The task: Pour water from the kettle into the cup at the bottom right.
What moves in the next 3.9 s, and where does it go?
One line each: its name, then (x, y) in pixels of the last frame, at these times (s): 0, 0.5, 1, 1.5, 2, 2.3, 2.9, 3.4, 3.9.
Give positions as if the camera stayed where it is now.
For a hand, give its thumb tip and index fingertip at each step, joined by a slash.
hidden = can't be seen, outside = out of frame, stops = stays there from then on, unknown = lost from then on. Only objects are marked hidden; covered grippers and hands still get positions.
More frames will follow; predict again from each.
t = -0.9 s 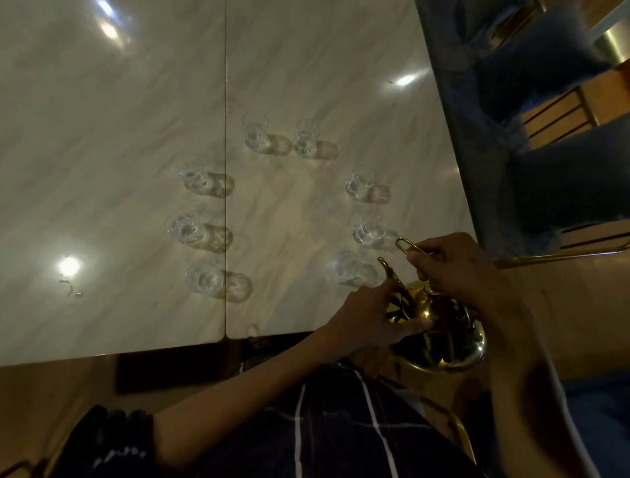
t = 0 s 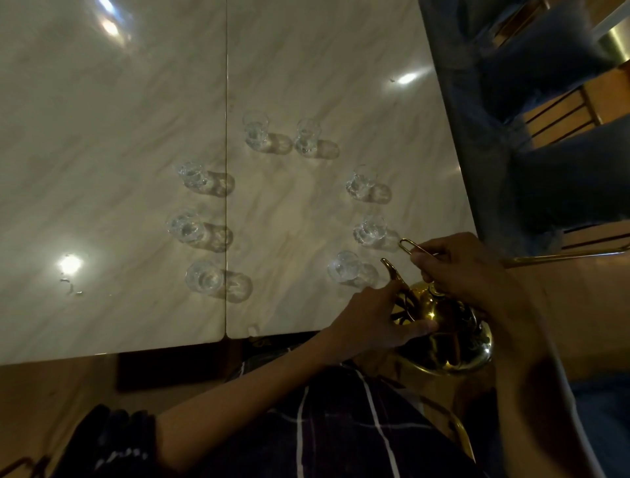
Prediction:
gold metal kettle: (444, 328) (446, 329) (445, 329) (442, 327) (443, 327) (445, 328) (447, 328) (440, 326) (418, 320)
left hand: (432, 319)/(412, 289) (435, 322)/(414, 290) (434, 320)/(413, 289) (431, 319)/(411, 288) (433, 320)/(412, 288) (433, 320)/(412, 288) (435, 320)/(415, 289) (431, 319)/(409, 289) (412, 318)/(398, 291)
right hand: (413, 251)/(407, 256) (415, 252)/(408, 254) (412, 251)/(407, 256) (410, 248)/(405, 254) (412, 249)/(405, 251) (413, 249)/(407, 255) (414, 248)/(408, 256) (408, 250)/(402, 251) (400, 254)/(396, 260)

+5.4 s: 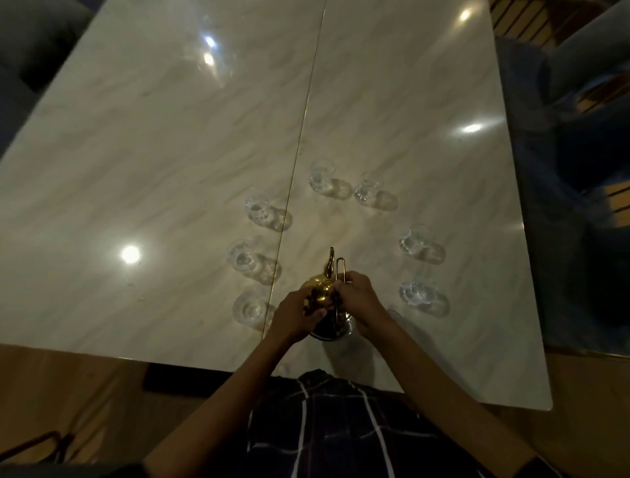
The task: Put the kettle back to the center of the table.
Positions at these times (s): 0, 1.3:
gold metal kettle: (328, 307) (342, 247)
left hand: (327, 310)/(316, 289) (337, 261)/(330, 238)
right hand: (335, 284)/(330, 286) (345, 219)/(341, 225)

